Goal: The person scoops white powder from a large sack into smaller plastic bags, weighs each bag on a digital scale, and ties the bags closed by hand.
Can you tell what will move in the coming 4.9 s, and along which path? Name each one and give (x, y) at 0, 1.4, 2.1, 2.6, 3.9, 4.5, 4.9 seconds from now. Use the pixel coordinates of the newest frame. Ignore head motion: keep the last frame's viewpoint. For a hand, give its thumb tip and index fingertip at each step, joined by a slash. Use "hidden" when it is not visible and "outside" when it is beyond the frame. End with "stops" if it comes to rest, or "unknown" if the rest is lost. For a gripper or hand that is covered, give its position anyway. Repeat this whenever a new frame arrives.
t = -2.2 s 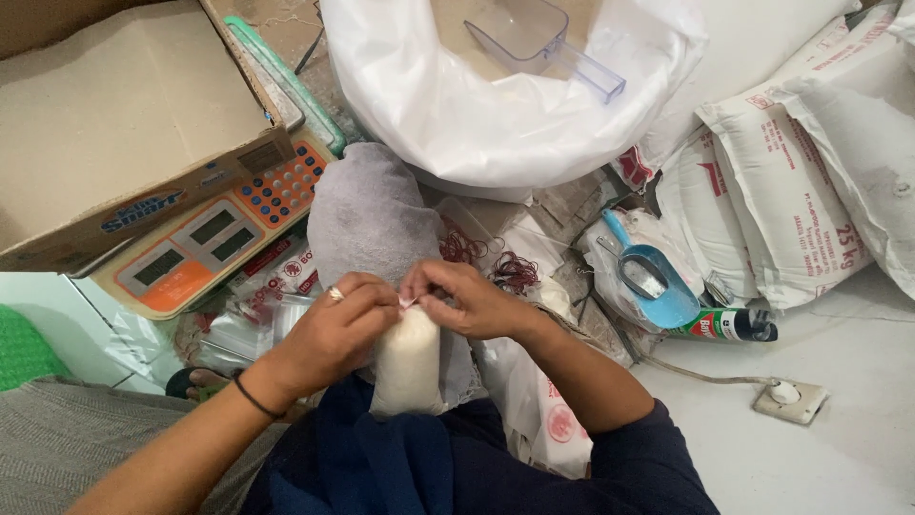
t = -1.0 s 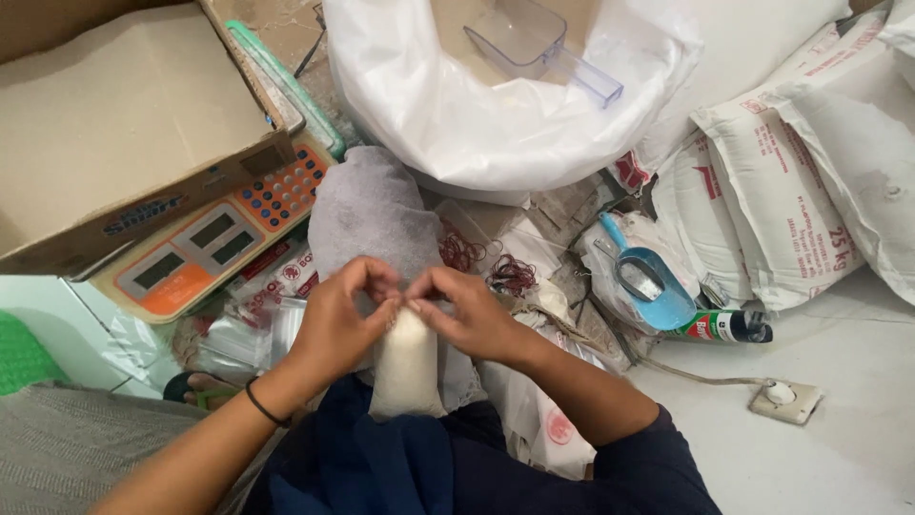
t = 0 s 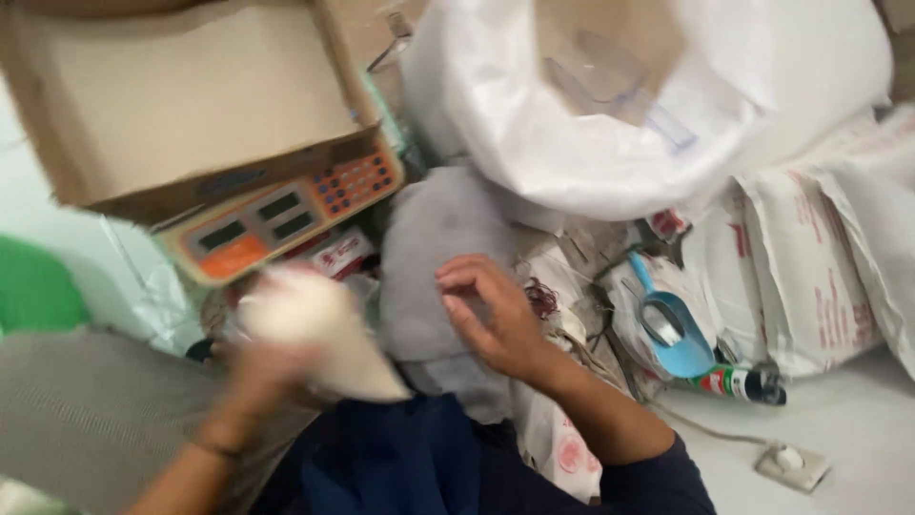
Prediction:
small plastic bag of white powder: hidden (292, 288) (407, 279) (312, 234) (617, 14) (582, 5) (580, 14)
clear plastic scoop: (612, 86) (612, 86) (612, 86) (618, 48) (680, 21) (586, 77) outside
left hand: (275, 287)/(271, 302) (277, 352)/(255, 341) (371, 304)/(385, 305) (274, 216)/(297, 195) (591, 36)/(587, 26) (565, 8)/outside (586, 6)/outside
right hand: (446, 298)/(440, 288) (315, 312)/(353, 285) (435, 296)/(447, 295) (649, 65)/(644, 82) outside (610, 104)/(608, 105) (786, 51)/(771, 34)

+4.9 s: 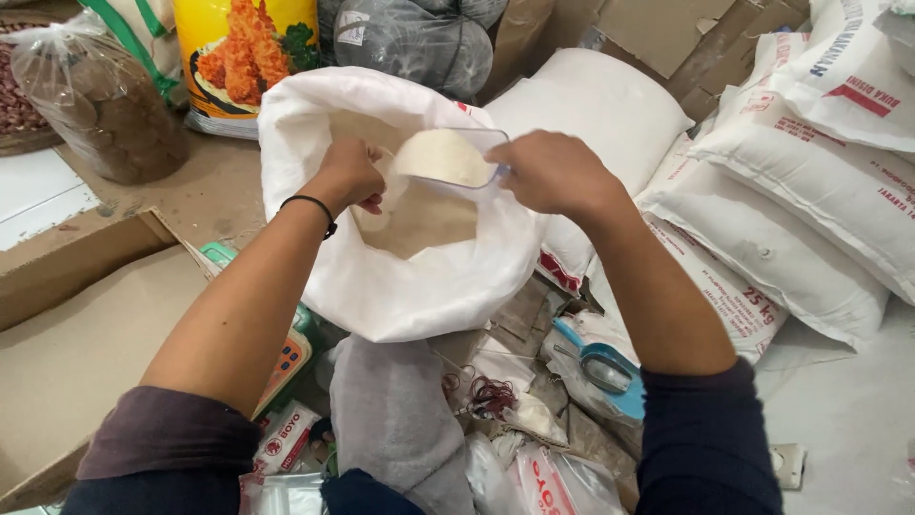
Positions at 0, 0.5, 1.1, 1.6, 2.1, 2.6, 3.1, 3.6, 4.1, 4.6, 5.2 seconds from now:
small plastic bag of white powder: (380, 192) (383, 184) (373, 185) (381, 185) (384, 186) (392, 183) (386, 184) (363, 177) (422, 146) (338, 161) (146, 296)
clear plastic scoop: (455, 159) (419, 173) (421, 219) (432, 207) (443, 174) (450, 150) (458, 158) (440, 219) stops
left hand: (377, 189)/(376, 158) (374, 197)/(393, 171) (368, 191)/(365, 163) (362, 190)/(363, 162) (366, 192)/(363, 161) (381, 190)/(376, 156) (373, 186)/(368, 157) (352, 156)/(352, 142) (417, 232)/(393, 179) (370, 176)/(383, 175) (131, 419)/(85, 398)
right hand: (505, 178)/(496, 167) (481, 160)/(476, 180) (428, 186)/(417, 180) (463, 227)/(456, 217) (495, 208)/(487, 198) (509, 179)/(500, 171) (507, 179)/(506, 167) (387, 202)/(393, 190) (436, 79)/(439, 93) (357, 73)/(373, 94) (161, 270)/(188, 269)

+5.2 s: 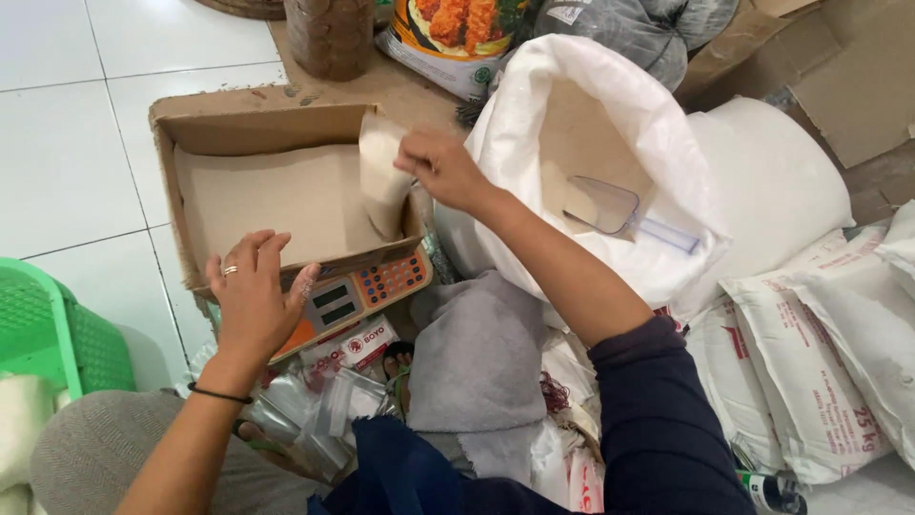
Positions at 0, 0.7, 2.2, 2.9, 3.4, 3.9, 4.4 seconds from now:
small plastic bag of white powder: (383, 175) (392, 188) (393, 191) (393, 191) (393, 165) (494, 276) (496, 312)
clear plastic scoop: (620, 212) (620, 212) (600, 201) (613, 222) stops
left hand: (315, 268)/(288, 236) (341, 255)/(325, 231) (186, 305)/(130, 245) (375, 190)/(394, 155) (377, 126)/(361, 123) (475, 237)/(458, 236) (486, 294)/(464, 287)
right hand: (392, 158)/(409, 166) (417, 161)/(429, 171) (635, 217)/(620, 212) (470, 195)/(452, 169) (410, 150)/(424, 153) (537, 258)/(532, 265) (532, 301)/(546, 308)

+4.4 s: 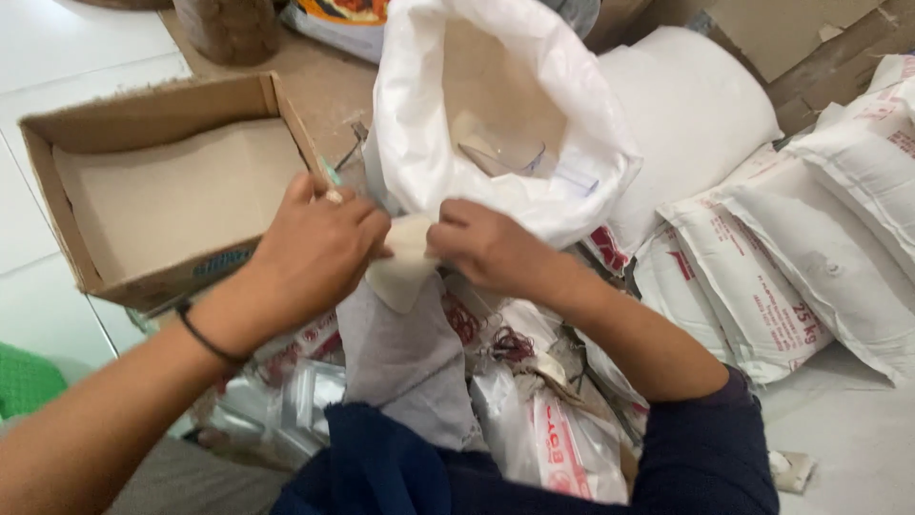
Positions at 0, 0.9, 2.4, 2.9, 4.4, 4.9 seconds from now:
small plastic bag of white powder: (402, 263) (421, 275) (401, 284) (385, 281) (436, 281) (411, 266)
left hand: (392, 248)/(367, 245) (408, 276)/(407, 272) (405, 286)/(422, 283) (371, 281)/(396, 272) (426, 270)/(437, 285) (399, 229)/(409, 234)
right hand: (432, 245)/(448, 249) (421, 261)/(425, 265) (414, 281)/(412, 277) (454, 308)/(464, 308) (468, 255)/(453, 251) (478, 221)/(474, 223)

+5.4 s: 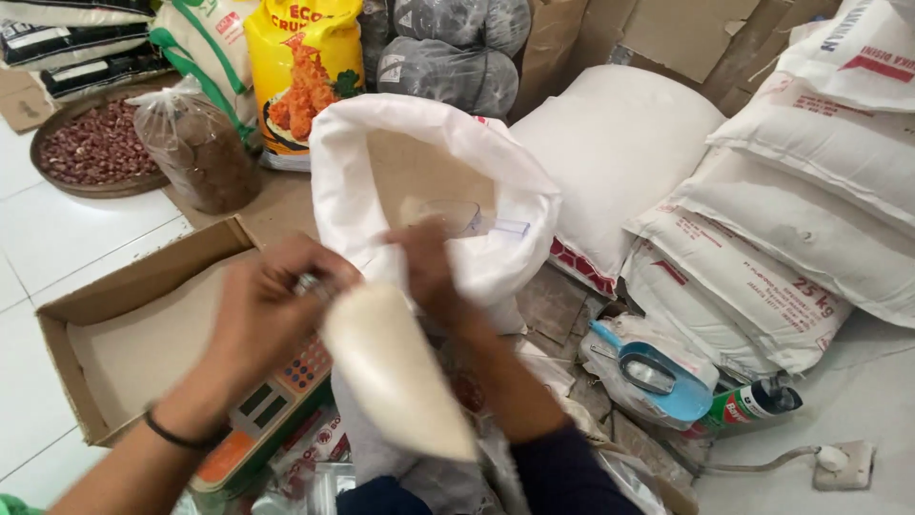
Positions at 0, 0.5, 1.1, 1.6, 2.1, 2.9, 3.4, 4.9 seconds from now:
small plastic bag of white powder: (396, 372) (350, 366) (311, 273) (312, 257) (358, 282) (410, 466) (405, 465) (407, 455)
left hand: (350, 280)/(359, 275) (331, 272)/(338, 268) (304, 294)/(325, 305) (297, 315)/(320, 320) (321, 318)/(343, 329) (404, 415)/(399, 408) (393, 427)/(387, 435) (398, 419)/(397, 423)
right hand: (398, 263)/(385, 266) (393, 263)/(375, 253) (366, 337)/(356, 347) (337, 360)/(331, 362) (341, 360)/(341, 360) (416, 412)/(405, 405) (416, 418)/(408, 422) (416, 400)/(421, 402)

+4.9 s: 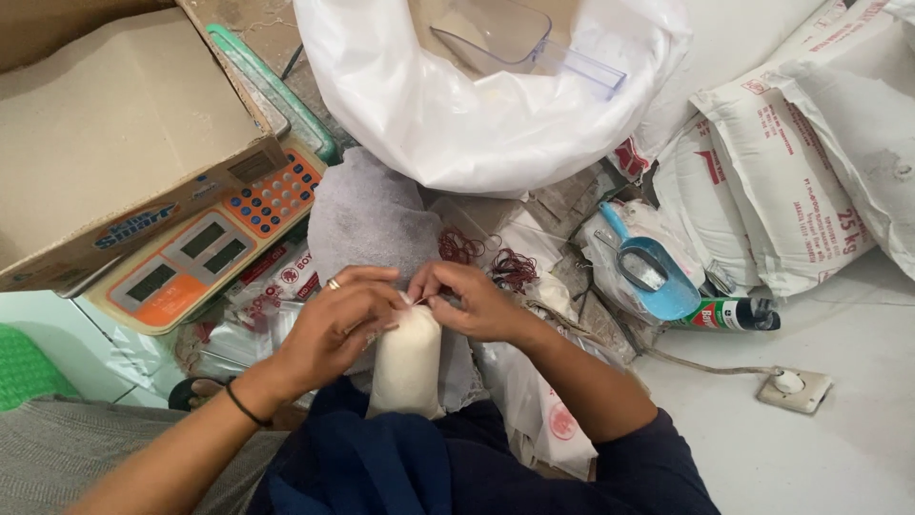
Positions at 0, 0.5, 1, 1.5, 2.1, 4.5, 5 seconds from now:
left hand: (398, 321)/(397, 325) (402, 314)/(400, 306) (402, 311)/(395, 303) (399, 301)/(389, 310) (397, 299)/(387, 310) unknown
right hand: (421, 297)/(425, 300) (414, 310)/(402, 302) (409, 306)/(410, 310) (401, 293)/(396, 297) (403, 294)/(400, 295) (316, 304)/(316, 300) (331, 285)/(338, 288)

